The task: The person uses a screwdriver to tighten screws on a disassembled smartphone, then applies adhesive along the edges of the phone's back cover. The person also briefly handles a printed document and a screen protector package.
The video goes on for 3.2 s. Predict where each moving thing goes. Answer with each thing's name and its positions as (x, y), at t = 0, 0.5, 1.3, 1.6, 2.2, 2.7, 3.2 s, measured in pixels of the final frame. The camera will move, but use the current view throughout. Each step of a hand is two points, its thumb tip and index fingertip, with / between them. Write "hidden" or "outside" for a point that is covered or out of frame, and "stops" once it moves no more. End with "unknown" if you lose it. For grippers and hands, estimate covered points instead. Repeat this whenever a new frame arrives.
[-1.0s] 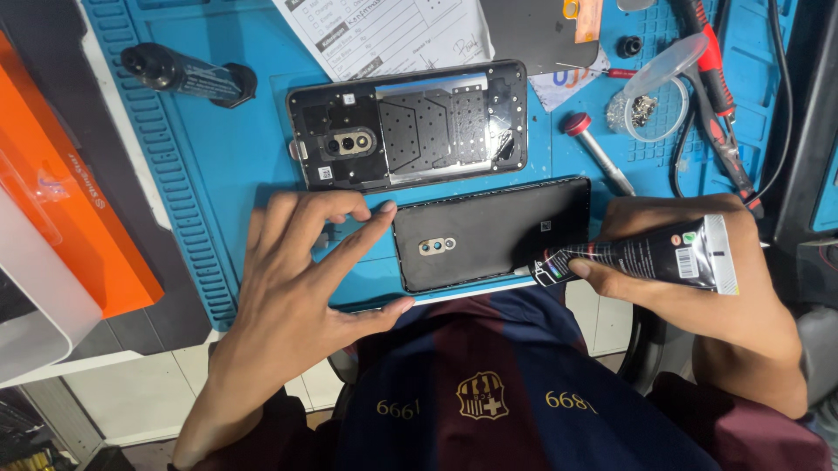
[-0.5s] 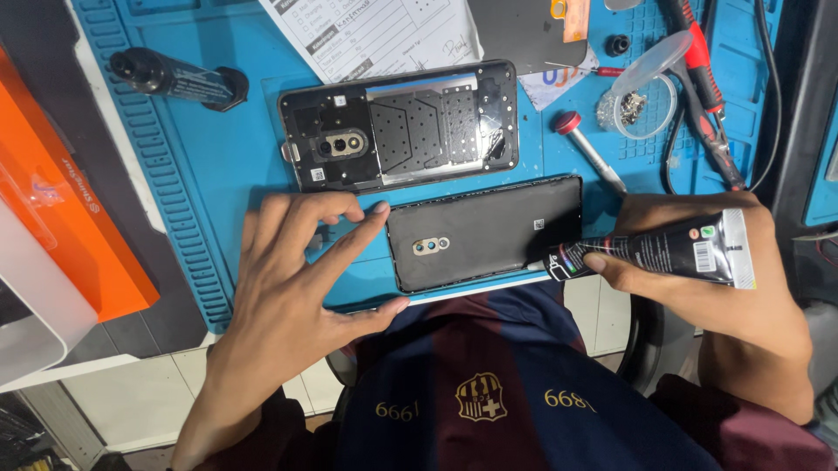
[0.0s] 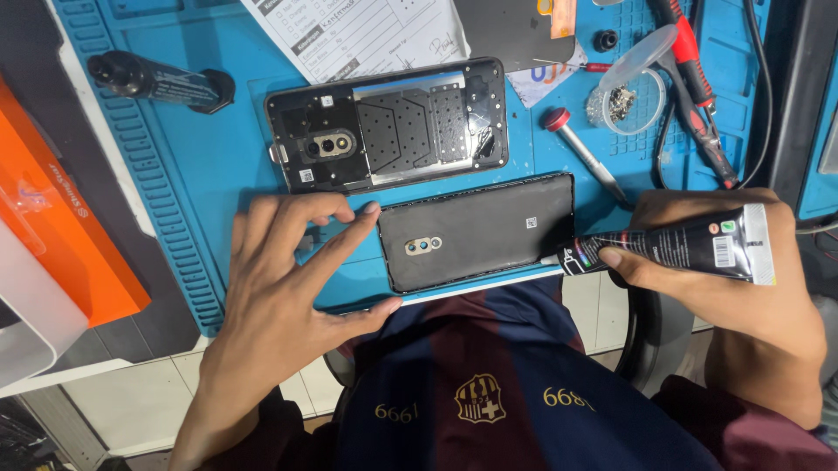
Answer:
black adhesive tube: (673, 250) (692, 246) (714, 241) (737, 239) (685, 259) (659, 244) (655, 248)
small white adhesive tube cap: (308, 241) (308, 241) (308, 241) (308, 241) (379, 306) (498, 393) (501, 404)
left hand: (390, 311)/(375, 214) (389, 310)/(373, 213) (389, 308)/(371, 210) (384, 307)/(364, 207) (401, 310)/(373, 287) (521, 377)/(502, 369) (518, 386)/(508, 386)
right hand: (610, 259)/(644, 252) (629, 253)/(665, 254) (643, 250)/(671, 245) (667, 245)/(692, 239) (658, 278)/(654, 240) (666, 278)/(610, 246) (655, 285)/(606, 247)

